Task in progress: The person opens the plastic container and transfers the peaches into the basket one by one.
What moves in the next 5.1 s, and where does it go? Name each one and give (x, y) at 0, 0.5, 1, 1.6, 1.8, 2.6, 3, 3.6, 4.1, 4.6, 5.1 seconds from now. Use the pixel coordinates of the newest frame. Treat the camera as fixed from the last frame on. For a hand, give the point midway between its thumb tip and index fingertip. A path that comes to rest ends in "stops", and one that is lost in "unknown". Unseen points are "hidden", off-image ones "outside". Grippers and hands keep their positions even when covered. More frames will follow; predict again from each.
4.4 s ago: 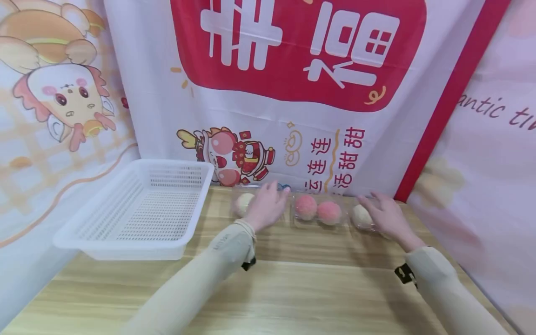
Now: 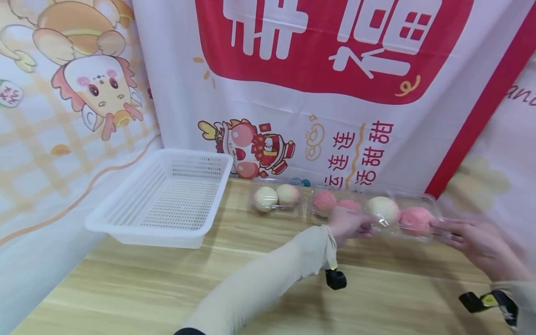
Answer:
clear plastic clamshell container: (400, 216) (382, 217) (366, 220) (348, 225) (339, 228) (308, 249) (303, 250) (298, 250) stops
cream and pink peach: (383, 212) (363, 216) (347, 220) (329, 227) (320, 232) (290, 249) (286, 252) (281, 251) (280, 252) (279, 252) (284, 254)
pink peach: (416, 221) (398, 224) (382, 226) (364, 232) (354, 236) (324, 255) (319, 256) (313, 255) stops
left hand: (370, 217) (351, 219) (334, 221) (312, 230) (302, 235) (271, 251) (267, 253) (264, 253) (262, 256) (258, 251) (288, 251)
right hand: (430, 222) (410, 223) (390, 225) (374, 231) (363, 235) (340, 258) (333, 258) (329, 261) (329, 264) (330, 265) (334, 269)

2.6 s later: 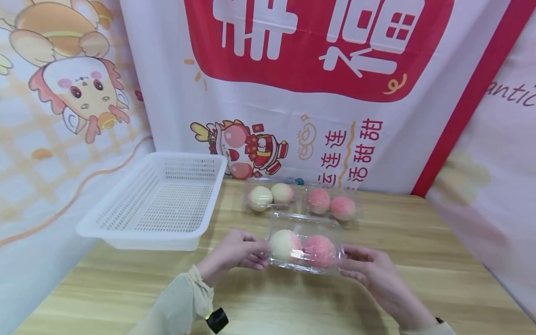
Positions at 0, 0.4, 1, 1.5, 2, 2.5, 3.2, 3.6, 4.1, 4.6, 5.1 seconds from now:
clear plastic clamshell container: (304, 246) (299, 247) (294, 248) (293, 250) (292, 250) (294, 251) (294, 251) (294, 251) (294, 251) stops
left hand: (267, 249) (264, 252) (260, 252) (258, 255) (255, 250) (284, 249) (287, 260) (287, 262) (287, 262) (290, 256) (294, 256)
right hand: (335, 254) (328, 254) (324, 257) (324, 260) (326, 261) (330, 265) (328, 269) (327, 270) (327, 268) (327, 266) (328, 263)

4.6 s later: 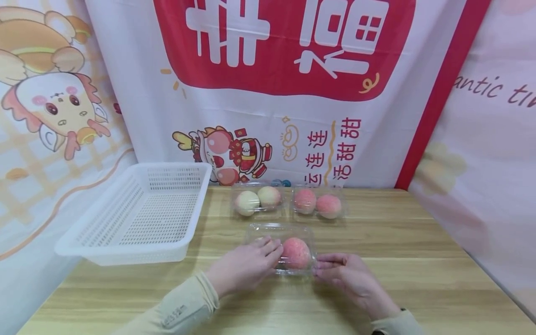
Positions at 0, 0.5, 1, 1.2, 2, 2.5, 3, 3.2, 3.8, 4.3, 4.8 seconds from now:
right hand: (312, 264) (313, 261) (312, 259) (313, 258) (313, 257) (313, 255) (312, 256) stops

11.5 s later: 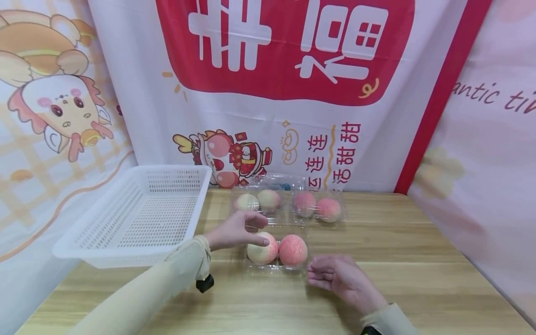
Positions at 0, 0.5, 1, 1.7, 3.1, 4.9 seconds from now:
cream and pink peach: (262, 248) (262, 248) (262, 247) (262, 246) (264, 221) hidden
left hand: (264, 231) (263, 238) (264, 248) (265, 246) (266, 219) unknown

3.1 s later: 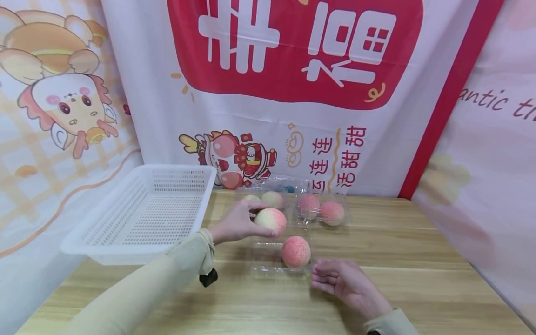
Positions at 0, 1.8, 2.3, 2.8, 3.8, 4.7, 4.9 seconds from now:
cream and pink peach: (270, 222) hidden hidden (173, 219) (177, 233) stops

